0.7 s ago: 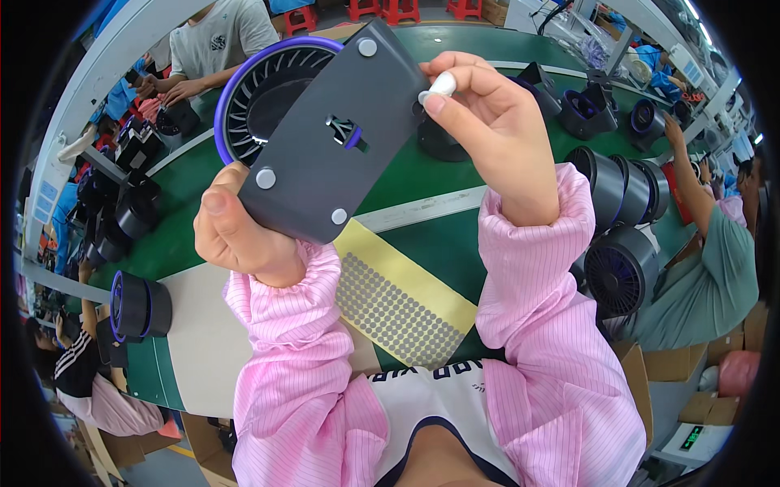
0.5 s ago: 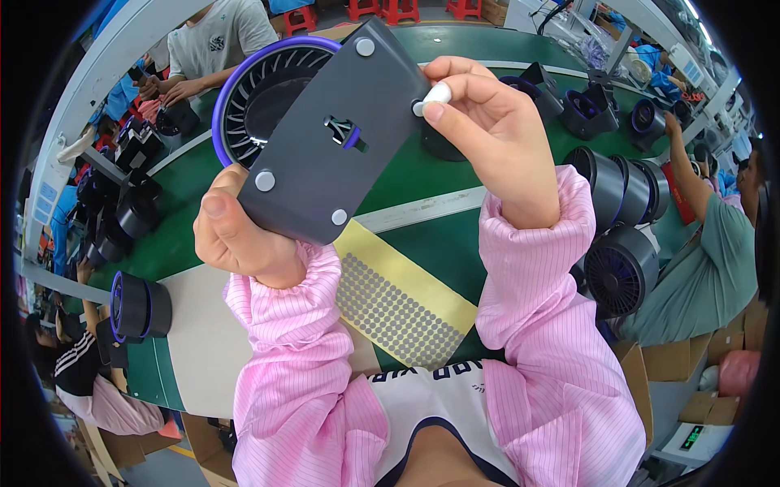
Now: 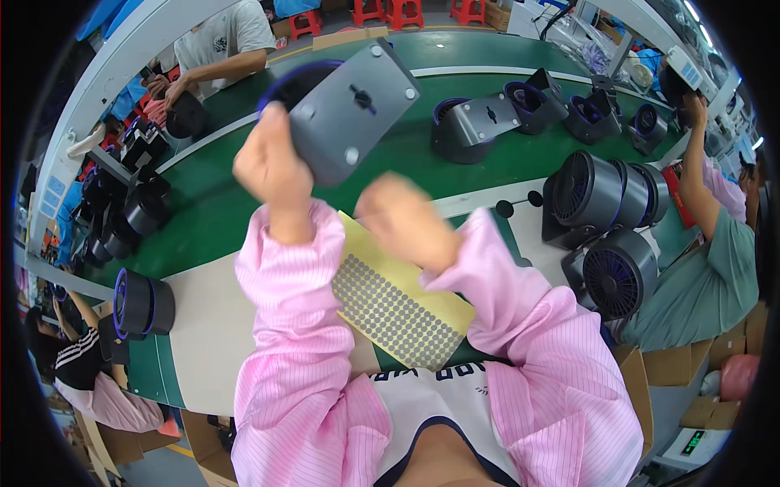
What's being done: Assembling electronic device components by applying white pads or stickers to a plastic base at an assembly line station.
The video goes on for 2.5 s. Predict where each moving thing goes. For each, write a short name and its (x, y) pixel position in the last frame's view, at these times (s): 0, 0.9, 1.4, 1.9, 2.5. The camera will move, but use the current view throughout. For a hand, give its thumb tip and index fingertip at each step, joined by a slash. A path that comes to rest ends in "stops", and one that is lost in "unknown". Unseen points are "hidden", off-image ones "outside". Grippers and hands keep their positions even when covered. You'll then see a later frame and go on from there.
gray desk fan with purple rim: (341, 110) (407, 139) (407, 139) hidden hidden
gray desk fan with purple rim: hidden (204, 170) (258, 128) (284, 143) (283, 150)
small round white pad: hidden hidden hidden (320, 198) (340, 208)
small round white pad: hidden hidden hidden (328, 157) (300, 168)
small round white pad: hidden hidden hidden (354, 124) (332, 103)
small round white pad: hidden hidden hidden (363, 110) (346, 68)
left hand: (273, 106)/(293, 133) (213, 158)/(211, 167) (168, 161)/(197, 150) (188, 171)/(245, 192) (226, 169)/(261, 203)
right hand: (364, 226)/(366, 206) (343, 280)/(337, 276) (338, 273)/(335, 267) (334, 206)/(366, 104) (316, 177)/(353, 64)

